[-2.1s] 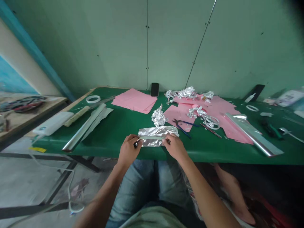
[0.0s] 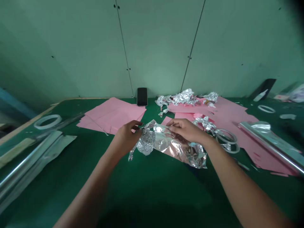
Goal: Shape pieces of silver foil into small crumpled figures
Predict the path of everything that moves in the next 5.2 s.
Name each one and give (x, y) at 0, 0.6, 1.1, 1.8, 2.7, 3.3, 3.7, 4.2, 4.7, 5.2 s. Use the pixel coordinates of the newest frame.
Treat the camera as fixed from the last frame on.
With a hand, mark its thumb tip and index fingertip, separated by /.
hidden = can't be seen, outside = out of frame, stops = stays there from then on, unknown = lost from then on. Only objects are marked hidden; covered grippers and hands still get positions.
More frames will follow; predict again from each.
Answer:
folded silver foil sheet: (178, 147) (163, 145) (164, 143) (173, 194) (179, 175) (182, 178) (178, 173) (176, 173) (173, 176) (189, 183)
crumpled silver foil figure: (145, 142) (139, 138) (142, 141) (151, 144) stops
left hand: (142, 130)/(144, 126) (142, 118)/(142, 124) (140, 118)/(140, 116) (162, 225)/outside (165, 205)/(168, 204) (164, 212)/(172, 213) outside/(190, 215) outside/(190, 211) outside/(181, 212) (177, 214)/(184, 211)
right hand: (168, 128)/(165, 129) (160, 123)/(160, 123) (160, 124)/(157, 118) (199, 209)/(189, 211) (202, 208)/(198, 212) (200, 217)/(195, 215) (196, 222)/(187, 210) (197, 225)/(185, 211) (190, 226)/(182, 193) (194, 220)/(186, 198)

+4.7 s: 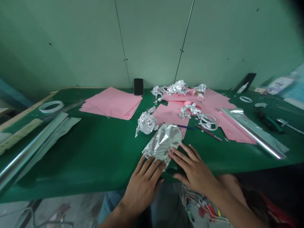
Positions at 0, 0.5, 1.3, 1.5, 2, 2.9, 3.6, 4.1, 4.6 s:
folded silver foil sheet: (163, 144) (172, 141) (174, 123) (161, 133) (157, 134) (157, 133) (155, 132) (148, 138) (152, 135)
crumpled silver foil figure: (147, 122) (147, 122) (147, 122) (147, 122) (138, 124) (137, 125) (137, 124) hidden hidden
left hand: (162, 177)/(168, 165) (163, 159)/(168, 158) (143, 99)/(143, 103) (141, 104)/(139, 107) (144, 115)/(142, 114) (145, 112)/(146, 113) (143, 110)/(141, 112) (144, 112)/(143, 113) (143, 112)/(144, 112)
right hand: (174, 174)/(168, 153) (174, 162)/(169, 148) (162, 102)/(160, 100) (156, 111)/(157, 110) (155, 113)/(155, 111) (150, 114)/(147, 112) (152, 112)/(151, 107) (150, 109)/(151, 109) (153, 108)/(152, 109)

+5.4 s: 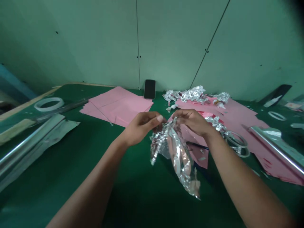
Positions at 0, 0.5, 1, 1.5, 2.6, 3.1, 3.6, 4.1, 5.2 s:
folded silver foil sheet: (181, 155) (140, 174) (140, 162) (146, 151) (157, 117) (160, 117) (147, 117) (153, 114) (150, 106)
crumpled silver foil figure: (159, 142) (138, 161) (140, 150) (143, 145) (135, 128) (136, 135) (140, 137) (137, 134) (148, 124)
left hand: (164, 118)/(167, 124) (141, 141)/(151, 134) (139, 134)/(142, 128) (141, 131)/(144, 124) (126, 120)/(126, 121) (131, 122)/(133, 131) (135, 126)/(135, 129) (129, 122)/(130, 125) (132, 128)/(131, 125)
right hand: (174, 121)/(172, 118) (146, 136)/(134, 123) (155, 118)/(152, 115) (157, 131)/(152, 129) (156, 137)/(149, 129) (151, 137)/(145, 142) (162, 136)/(151, 144) (154, 134)/(145, 137) (164, 124)/(164, 132)

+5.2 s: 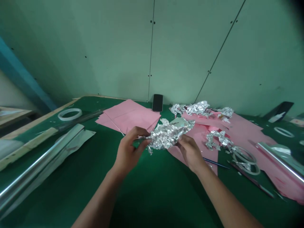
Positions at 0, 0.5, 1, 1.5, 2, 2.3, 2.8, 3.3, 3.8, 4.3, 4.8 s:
folded silver foil sheet: (180, 126) (180, 122) (184, 120) (187, 121) (196, 128) (196, 128) (191, 128) (170, 137) (170, 137) hidden hidden
crumpled silver foil figure: (162, 136) (168, 144) (176, 150) (179, 154) (162, 142) (161, 142) (157, 142) (159, 140) stops
wrinkled silver foil sheet: (199, 108) (199, 108) (199, 108) (199, 108) (199, 108) (199, 108) (199, 108) (199, 108) (199, 104) (191, 195) outside
left hand: (149, 139)/(149, 137) (153, 151)/(162, 148) (161, 160)/(170, 156) (160, 156)/(168, 153) (160, 135)/(161, 130) (160, 133)/(161, 129) (145, 118)/(149, 117) (127, 116)/(134, 119) (126, 119)/(132, 120) (188, 151)/(179, 163) (151, 193)/(138, 220)
right hand: (177, 136)/(176, 145) (179, 135)/(175, 141) (181, 136)/(179, 138) (180, 139)/(179, 139) (183, 135)/(179, 135) (183, 136)/(179, 131) (190, 134)/(187, 128) (189, 132)/(179, 123) (197, 115)/(195, 114) (197, 188)/(189, 181) outside

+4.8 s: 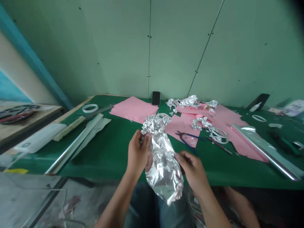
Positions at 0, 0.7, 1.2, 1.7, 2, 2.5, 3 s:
wrinkled silver foil sheet: (164, 168) (176, 220) (174, 215) (170, 178) (173, 163) (166, 160) (162, 162)
left hand: (150, 134)/(144, 144) (173, 177)/(162, 183) (156, 167)/(151, 185) (141, 156)/(142, 157) (143, 159)/(139, 161) (140, 161)/(135, 163) (135, 163)/(132, 165)
right hand: (176, 154)/(178, 163) (199, 167)/(193, 172) (188, 198)/(183, 192) (209, 208)/(193, 190) (207, 181)/(202, 174) (216, 181)/(208, 163) (212, 180)/(205, 168)

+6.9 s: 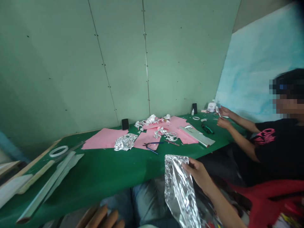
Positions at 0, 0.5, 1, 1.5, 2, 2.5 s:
wrinkled silver foil sheet: (181, 190) (177, 183) (160, 168) (144, 148) stops
right hand: (183, 163)/(184, 167) (182, 162)/(183, 167) (170, 153)/(171, 152) (152, 141)/(154, 140) (160, 146)/(161, 144) (158, 146)/(160, 145)

